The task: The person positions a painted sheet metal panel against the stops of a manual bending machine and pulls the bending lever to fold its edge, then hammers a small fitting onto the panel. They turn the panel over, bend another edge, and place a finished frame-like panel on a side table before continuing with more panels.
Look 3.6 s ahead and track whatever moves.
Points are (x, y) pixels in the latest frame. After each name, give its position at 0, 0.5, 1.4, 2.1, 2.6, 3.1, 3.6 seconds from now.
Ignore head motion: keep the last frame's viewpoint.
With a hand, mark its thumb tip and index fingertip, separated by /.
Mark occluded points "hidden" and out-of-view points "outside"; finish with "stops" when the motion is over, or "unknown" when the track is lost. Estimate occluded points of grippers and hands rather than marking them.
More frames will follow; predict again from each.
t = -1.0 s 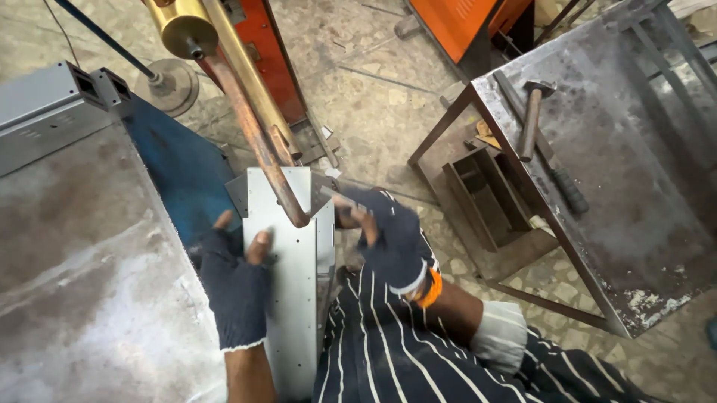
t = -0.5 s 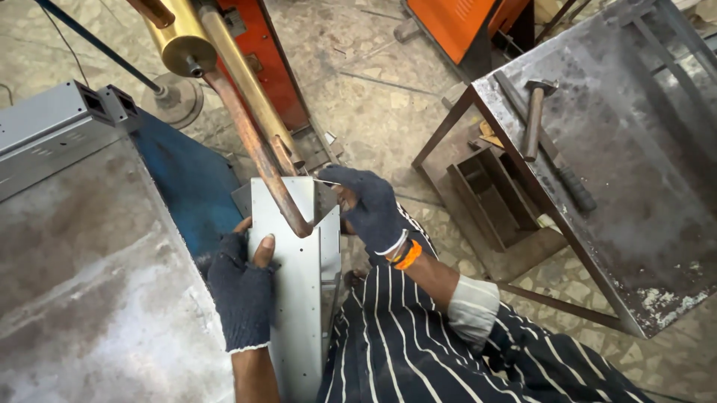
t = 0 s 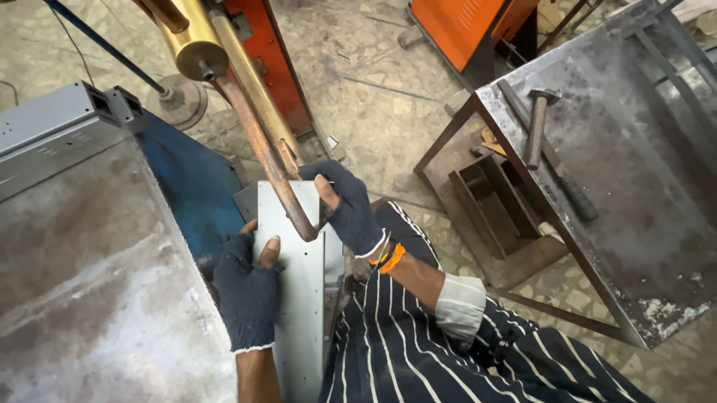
light gray sheet metal panel with holes: (297, 289) (299, 289) (294, 300) (298, 303) (302, 310) stops
left hand: (273, 238)/(257, 221) (277, 235)/(261, 222) (274, 243)/(266, 223) (276, 252)/(265, 231) stops
right hand: (317, 178)/(306, 175) (333, 204)/(302, 176) (312, 239)/(311, 180) (321, 248)/(310, 191) (327, 208)/(310, 197) (328, 203)/(315, 189) (335, 212)/(319, 192)

